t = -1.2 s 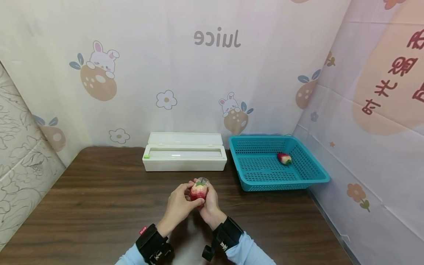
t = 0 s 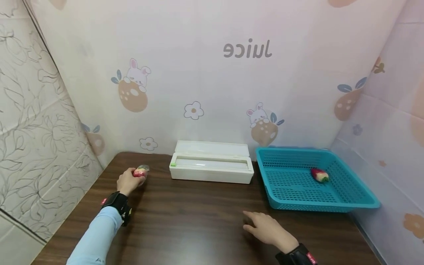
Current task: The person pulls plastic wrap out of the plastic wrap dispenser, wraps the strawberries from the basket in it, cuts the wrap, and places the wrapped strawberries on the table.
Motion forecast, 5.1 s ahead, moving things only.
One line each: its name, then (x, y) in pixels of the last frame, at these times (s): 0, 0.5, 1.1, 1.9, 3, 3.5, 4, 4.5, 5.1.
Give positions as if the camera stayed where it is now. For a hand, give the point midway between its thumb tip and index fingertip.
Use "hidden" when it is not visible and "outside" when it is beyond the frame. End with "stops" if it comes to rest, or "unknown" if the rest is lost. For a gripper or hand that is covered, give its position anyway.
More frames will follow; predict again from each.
left hand: (144, 174) (147, 178) (147, 177) (153, 167) (193, 167) (192, 167) (193, 166) (192, 163) (195, 160)
right hand: (250, 223) (249, 223) (249, 224) (247, 221) (246, 169) (248, 171) (248, 169) (247, 167) (246, 163)

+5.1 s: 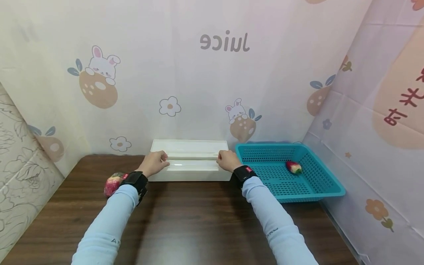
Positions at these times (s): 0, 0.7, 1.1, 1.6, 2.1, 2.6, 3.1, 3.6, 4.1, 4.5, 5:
clear plastic wrap sheet: (192, 160) (192, 159) (192, 156) (193, 153) (193, 149) (192, 144) (193, 142) (196, 150) (197, 174) (196, 193) (191, 201)
left hand: (173, 161) (166, 159) (166, 154) (164, 148) (164, 137) (162, 129) (161, 123) (160, 142) (166, 183) (167, 217) (156, 232)
right hand: (226, 161) (227, 159) (229, 155) (232, 149) (234, 140) (237, 132) (241, 126) (247, 145) (249, 181) (248, 212) (241, 227)

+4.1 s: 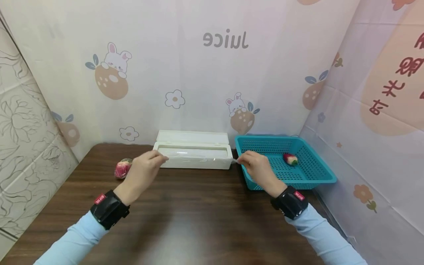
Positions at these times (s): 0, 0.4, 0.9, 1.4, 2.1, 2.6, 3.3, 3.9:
clear plastic wrap sheet: (198, 156) (198, 174) (192, 183) stops
left hand: (171, 161) (172, 192) (162, 206) (161, 211) (163, 213) (163, 213) (173, 209) (184, 209)
right hand: (245, 163) (244, 191) (237, 206) (234, 210) (235, 213) (236, 213) (236, 198) (295, 142)

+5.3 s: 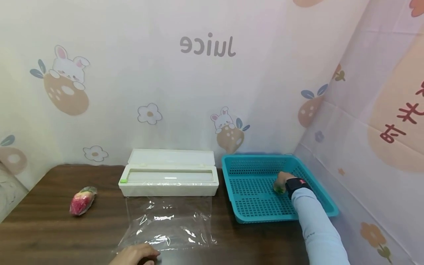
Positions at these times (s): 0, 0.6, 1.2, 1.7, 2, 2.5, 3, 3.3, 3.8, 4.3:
red strawberry with green top: (279, 188) (263, 177) (209, 195) (178, 226) (173, 228) (169, 232) (168, 247) (169, 251) (166, 247) (168, 238)
left hand: (162, 261) (163, 260) (181, 244) (183, 232) (180, 233) (172, 237) (169, 250) (169, 252) (172, 250) (174, 240)
right hand: (284, 188) (267, 177) (217, 195) (187, 223) (184, 223) (187, 229) (183, 238) (182, 246) (179, 246) (180, 241)

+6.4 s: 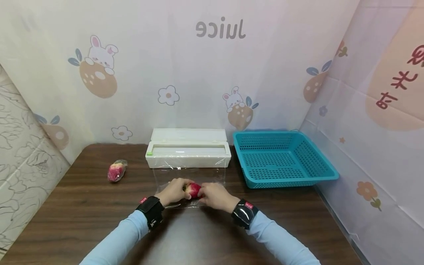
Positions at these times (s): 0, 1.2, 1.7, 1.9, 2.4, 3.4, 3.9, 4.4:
right hand: (205, 201) (206, 200) (204, 194) (203, 194) (203, 195) (203, 190) (204, 198) (199, 189)

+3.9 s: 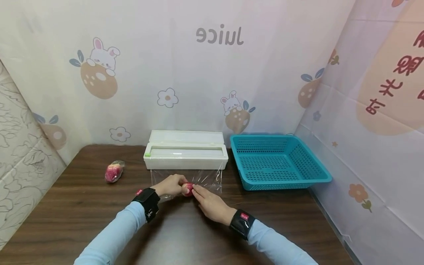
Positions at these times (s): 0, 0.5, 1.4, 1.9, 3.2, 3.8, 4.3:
red strawberry with green top: (187, 189) (187, 188) (187, 187) (188, 185) (190, 180) stops
left hand: (194, 189) (193, 187) (163, 184) (152, 179) (192, 186) (193, 182) (193, 181)
right hand: (201, 199) (196, 191) (196, 188) (195, 187) (196, 180) (200, 178) (197, 181)

